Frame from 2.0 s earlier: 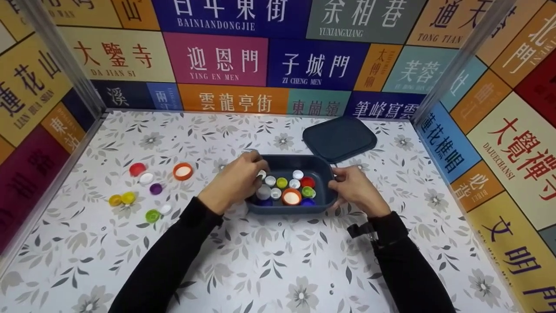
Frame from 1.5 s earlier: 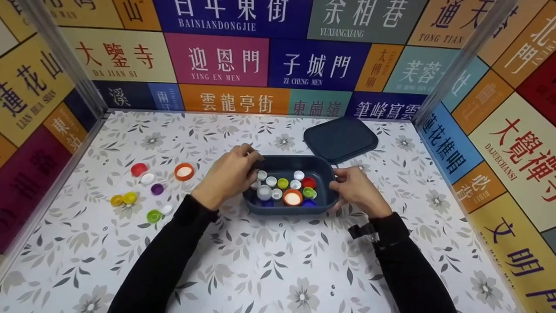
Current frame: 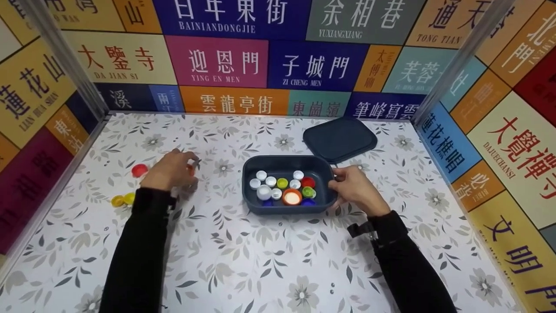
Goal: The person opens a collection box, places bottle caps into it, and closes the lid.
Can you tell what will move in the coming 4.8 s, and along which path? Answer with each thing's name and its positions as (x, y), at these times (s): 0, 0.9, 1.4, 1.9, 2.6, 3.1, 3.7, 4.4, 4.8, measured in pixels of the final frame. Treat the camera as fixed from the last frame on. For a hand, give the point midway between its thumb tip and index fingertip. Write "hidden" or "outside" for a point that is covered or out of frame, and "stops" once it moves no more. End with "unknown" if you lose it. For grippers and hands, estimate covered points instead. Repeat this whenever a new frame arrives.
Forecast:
orange cap with white inside: hidden (204, 161) (231, 160) (254, 170) (269, 182) stops
left hand: (202, 171) (216, 157) (239, 157) (262, 169) (277, 178) (278, 171) (250, 153) (167, 158) (161, 171)

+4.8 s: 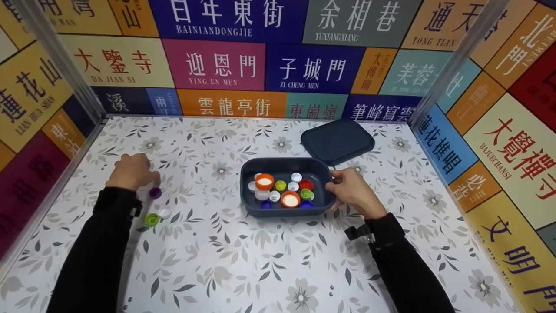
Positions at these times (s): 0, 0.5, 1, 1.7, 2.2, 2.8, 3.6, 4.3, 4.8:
red bottle cap: hidden hidden (162, 161) (229, 169) (263, 188) (275, 194) (274, 199) stops
left hand: (158, 174) (156, 170) (171, 161) (240, 167) (275, 187) (285, 192) (272, 179) (195, 168) (162, 178)

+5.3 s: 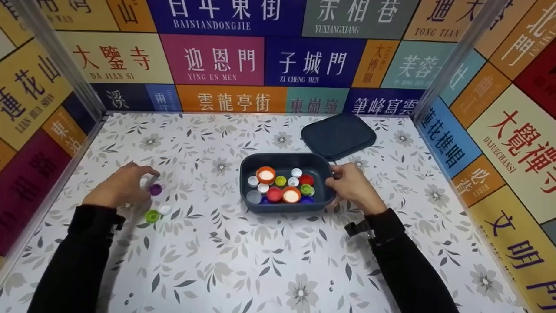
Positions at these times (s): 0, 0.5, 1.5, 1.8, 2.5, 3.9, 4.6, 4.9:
white bottle cap: (144, 182) (146, 178) (208, 162) (244, 171) (269, 184) stops
left hand: (158, 184) (163, 180) (221, 160) (255, 170) (279, 184) (220, 164) (176, 184) (172, 189)

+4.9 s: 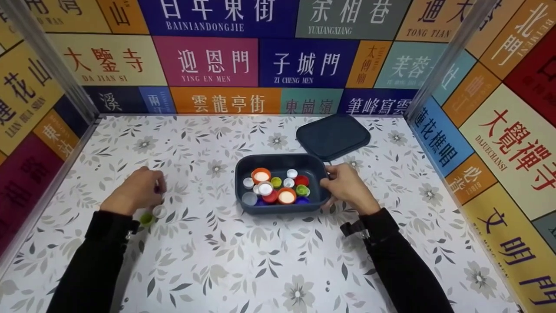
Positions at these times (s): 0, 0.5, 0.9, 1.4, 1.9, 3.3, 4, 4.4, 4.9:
purple bottle cap: (157, 188) (159, 183) (195, 172) (246, 181) hidden (250, 190) stops
small white bottle cap: (159, 211) (159, 211) (159, 211) (159, 211) (159, 211) hidden hidden (161, 209) (168, 203)
left hand: (167, 192) (172, 185) (207, 172) (255, 179) (263, 184) (223, 175) (179, 203) (178, 208) (184, 203)

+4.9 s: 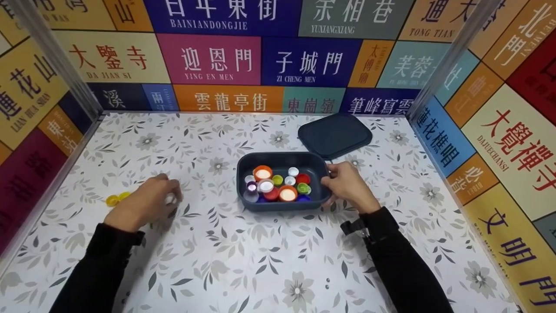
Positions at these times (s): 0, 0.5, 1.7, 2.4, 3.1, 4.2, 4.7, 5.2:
small white bottle cap: (170, 199) (216, 179) (258, 184) (254, 190) (251, 196) stops
green bottle cap: (150, 215) (150, 215) (150, 215) (150, 215) hidden (153, 214) (159, 207) (199, 180)
left hand: (186, 199) (228, 178) (265, 185) (271, 178) (215, 181) (164, 215) (172, 206) (210, 177)

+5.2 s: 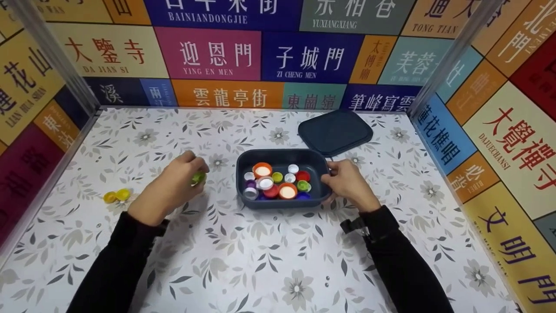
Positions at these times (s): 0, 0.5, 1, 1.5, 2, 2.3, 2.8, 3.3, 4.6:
green bottle cap: (198, 177) (237, 173) (256, 181) (256, 183) (253, 183) stops
left hand: (209, 174) (247, 170) (265, 180) (267, 179) (266, 173) (252, 169) (217, 159) (163, 175) (128, 190)

